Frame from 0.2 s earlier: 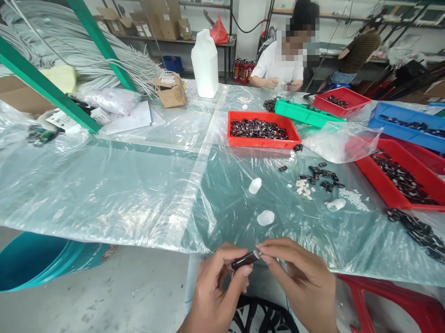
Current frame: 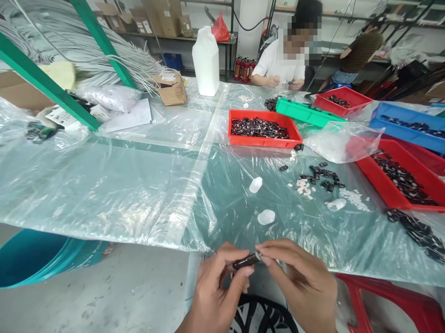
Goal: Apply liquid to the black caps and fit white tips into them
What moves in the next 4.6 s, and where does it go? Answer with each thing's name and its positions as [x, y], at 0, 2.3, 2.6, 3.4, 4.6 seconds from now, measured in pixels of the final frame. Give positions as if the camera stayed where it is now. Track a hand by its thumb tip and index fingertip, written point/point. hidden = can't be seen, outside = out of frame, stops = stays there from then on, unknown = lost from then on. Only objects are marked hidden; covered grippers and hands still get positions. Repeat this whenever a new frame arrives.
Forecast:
black cap: [245, 262] [246, 161] hidden hidden hidden
black cap: hidden hidden hidden [286, 248] [262, 103]
small translucent white bottle: [266, 217] [266, 217] [266, 217] [266, 217] [314, 133]
left hand: [245, 264]/[251, 258] [255, 161]/[248, 160] [272, 125]/[268, 126] unknown
right hand: [266, 251]/[258, 254] [333, 224]/[330, 213] [381, 210]/[388, 211] [294, 248]/[282, 246] [314, 139]/[316, 123]

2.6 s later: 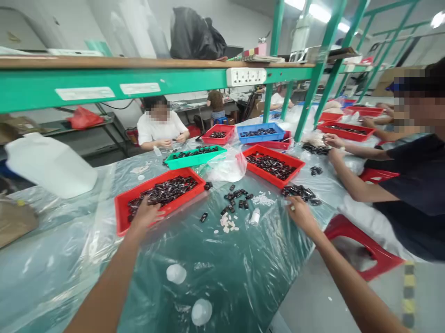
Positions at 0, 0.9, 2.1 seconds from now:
small translucent white bottle: [202, 312] [202, 312] [133, 249]
right hand: [280, 201]/[283, 198] outside [129, 262]/[136, 232]

